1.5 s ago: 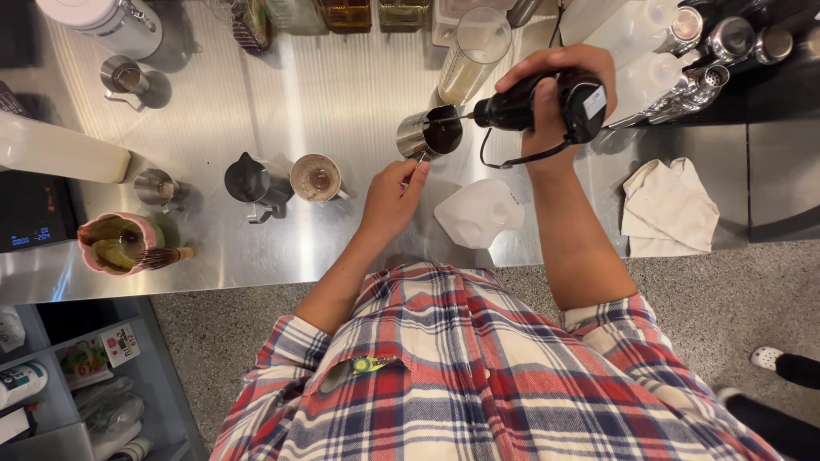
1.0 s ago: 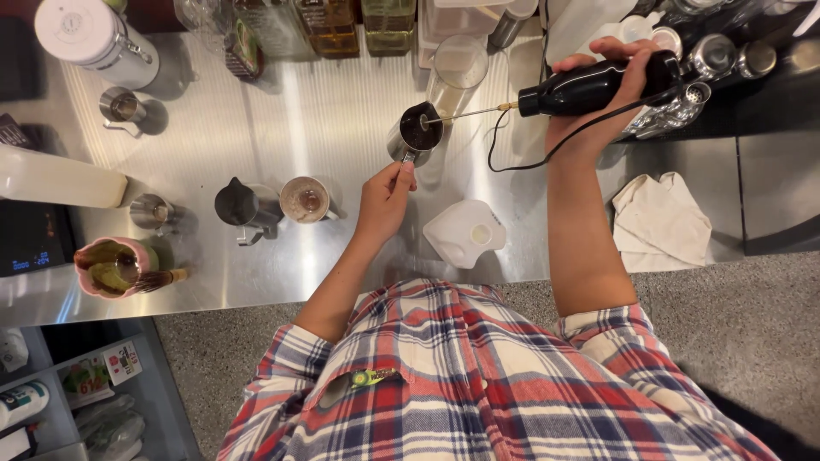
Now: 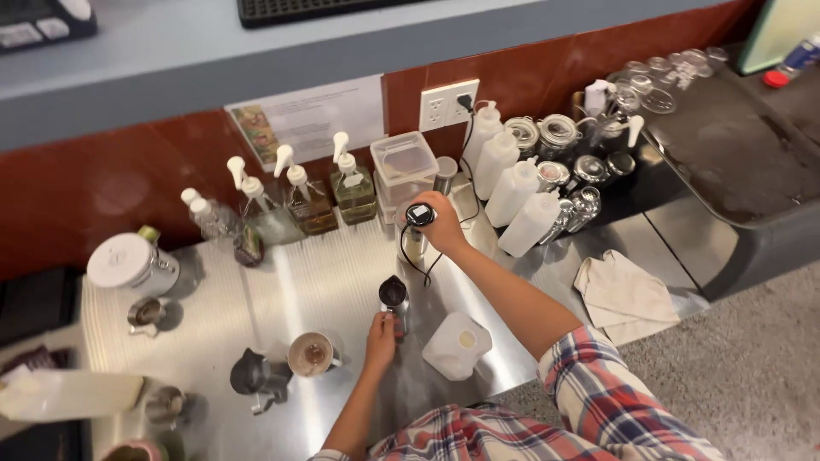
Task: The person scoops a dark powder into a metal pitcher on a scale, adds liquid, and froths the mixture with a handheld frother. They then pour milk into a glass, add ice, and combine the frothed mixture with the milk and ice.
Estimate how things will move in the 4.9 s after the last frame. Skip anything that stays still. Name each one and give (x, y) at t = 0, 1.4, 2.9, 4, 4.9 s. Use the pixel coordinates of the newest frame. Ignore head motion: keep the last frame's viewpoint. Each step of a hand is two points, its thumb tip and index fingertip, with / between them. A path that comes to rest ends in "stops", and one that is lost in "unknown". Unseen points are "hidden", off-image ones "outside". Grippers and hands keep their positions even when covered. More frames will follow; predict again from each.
black handheld frother: (419, 218) (769, 111) (769, 111) hidden hidden
small steel pitcher with dark mixture: (393, 296) (267, 348) stops
translucent plastic milk jug: (456, 346) (456, 346) (456, 346) (512, 261) (113, 382)
clear drinking glass: hidden hidden hidden (464, 303) outside
left hand: (389, 314)/(394, 316) (599, 151)/(594, 119) unknown
right hand: (409, 221)/(415, 204) (647, 134)/(647, 111) outside (516, 277)/(516, 278) (232, 334)/(263, 318)

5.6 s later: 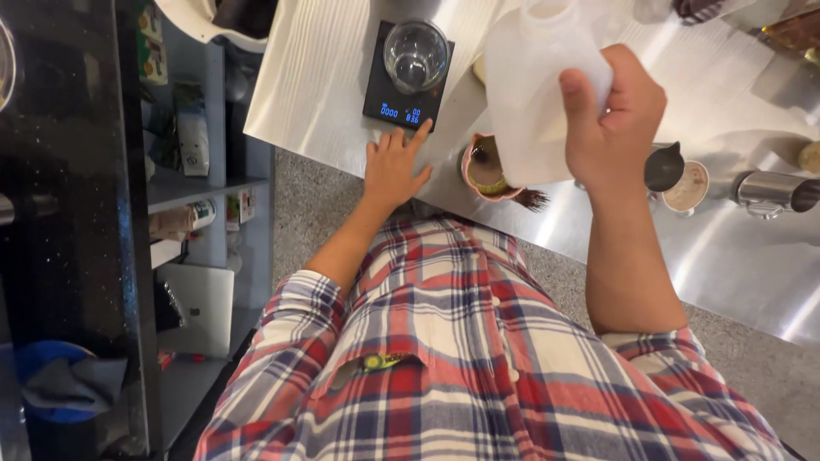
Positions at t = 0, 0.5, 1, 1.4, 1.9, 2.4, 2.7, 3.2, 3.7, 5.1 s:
translucent plastic milk jug: (545, 92) (526, 110) (515, 111) (512, 114) (526, 117) (541, 124) (545, 124) stops
left hand: (429, 164)/(428, 112) (388, 119)/(364, 87) (399, 153)/(367, 77) (399, 155)/(368, 79) (400, 156)/(367, 79) (400, 156)/(368, 78) (399, 155)/(369, 78) (399, 155)/(368, 78) (398, 154)/(368, 77) (407, 149)/(369, 71)
right hand: (574, 72)/(584, 83) (521, 71)/(540, 76) (490, 68)/(519, 73) (481, 70)/(509, 72) (478, 76)/(510, 77) (479, 82)/(509, 76) (482, 82)/(509, 75) (486, 81)/(513, 73) (486, 78)/(514, 69) (486, 73)/(514, 66)

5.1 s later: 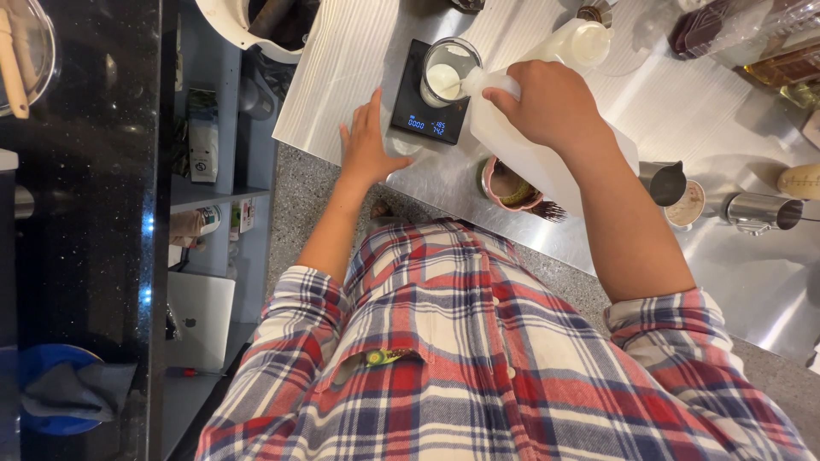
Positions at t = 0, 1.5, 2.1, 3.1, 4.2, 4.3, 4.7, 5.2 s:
translucent plastic milk jug: (545, 141) (537, 142) (569, 140) (719, 148) stops
clear drinking glass: (450, 72) (446, 65) (486, 72) outside outside outside outside outside
left hand: (409, 163)/(377, 88) (449, 109)/(421, 38) (477, 112)/(460, 40) outside outside outside outside outside
right hand: (489, 95)/(515, 90) (490, 91)/(518, 89) (604, 120)/(607, 135) (819, 199)/(812, 191) outside outside outside outside

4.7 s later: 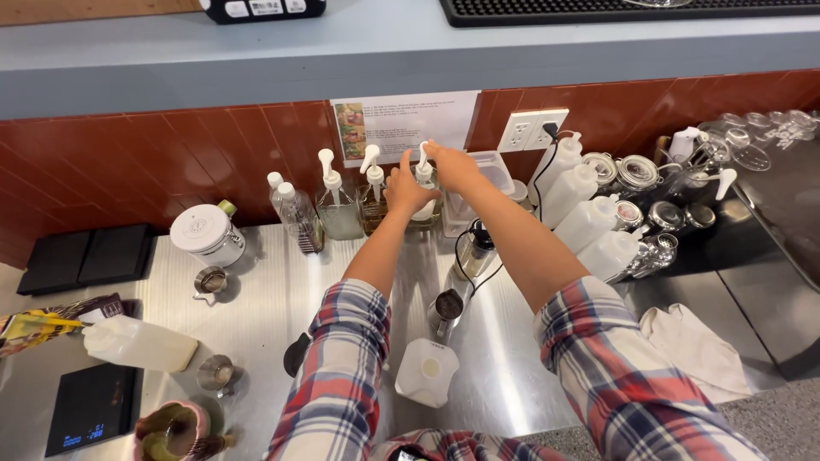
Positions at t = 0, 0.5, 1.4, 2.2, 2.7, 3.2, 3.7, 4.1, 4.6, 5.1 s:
clear drinking glass: (423, 200) (425, 200) (426, 202) (613, 420) outside outside outside outside outside outside
metal ice scoop: hidden hidden hidden hidden hidden hidden hidden outside (819, 378) (806, 381)
left hand: (440, 196)/(408, 150) (442, 196)/(408, 150) (439, 205)/(409, 159) outside/(591, 358) outside outside outside outside outside/(816, 409) outside/(803, 404)
right hand: (446, 169)/(425, 144) (449, 173)/(428, 149) (463, 157)/(447, 127) outside/(600, 399) outside outside outside outside (741, 382)/(728, 377) outside/(806, 366)

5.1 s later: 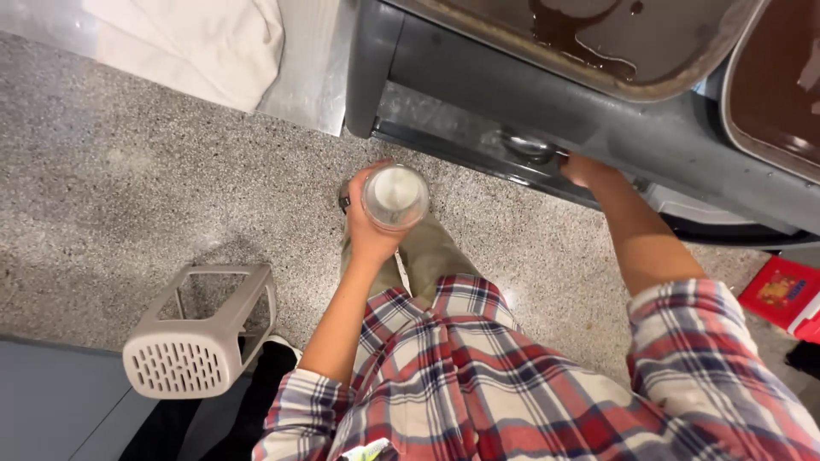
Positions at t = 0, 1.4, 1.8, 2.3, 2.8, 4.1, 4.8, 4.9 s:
clear drinking glass: (395, 197) (406, 151) (423, 129) (410, 117) (245, 109) outside outside outside
metal ice scoop: (529, 146) (485, 133) (470, 147) (497, 154) (439, 99) hidden hidden hidden
left hand: (423, 209)/(378, 168) (418, 177)/(387, 131) (432, 156)/(413, 106) (433, 143)/(402, 91) (276, 139)/(225, 82) outside outside outside
right hand: (553, 155)/(555, 133) (514, 163)/(510, 155) (509, 174)/(506, 163) (529, 189)/(530, 180) (421, 103)/(411, 107) outside outside outside

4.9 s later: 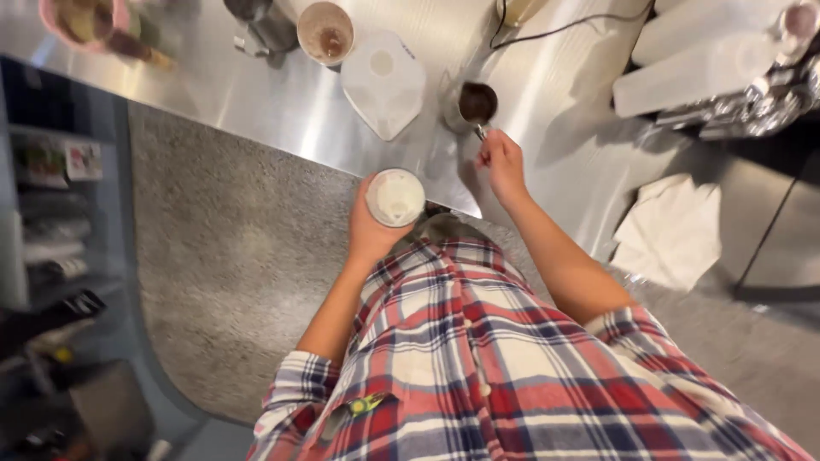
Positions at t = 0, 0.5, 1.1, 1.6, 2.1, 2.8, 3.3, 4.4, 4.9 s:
small steel pitcher with dark mixture: (471, 106) (466, 164) (450, 165) (453, 161) (461, 156) (438, 132) stops
clear drinking glass: (395, 197) (380, 185) (362, 167) (358, 157) (359, 164) (402, 159) (408, 163) stops
left hand: (413, 221)/(376, 174) (389, 210)/(373, 158) (378, 197)/(359, 145) (373, 186)/(356, 135) (373, 190)/(361, 139) (405, 187)/(392, 134) (406, 188)/(393, 141) stops
right hand: (492, 128)/(484, 149) (491, 174)/(486, 197) (478, 175)/(476, 197) (484, 173)/(478, 195) (493, 170)/(486, 195) (454, 166)/(451, 176) (449, 168)/(452, 175) (443, 171)/(450, 172) (442, 172)/(451, 173)

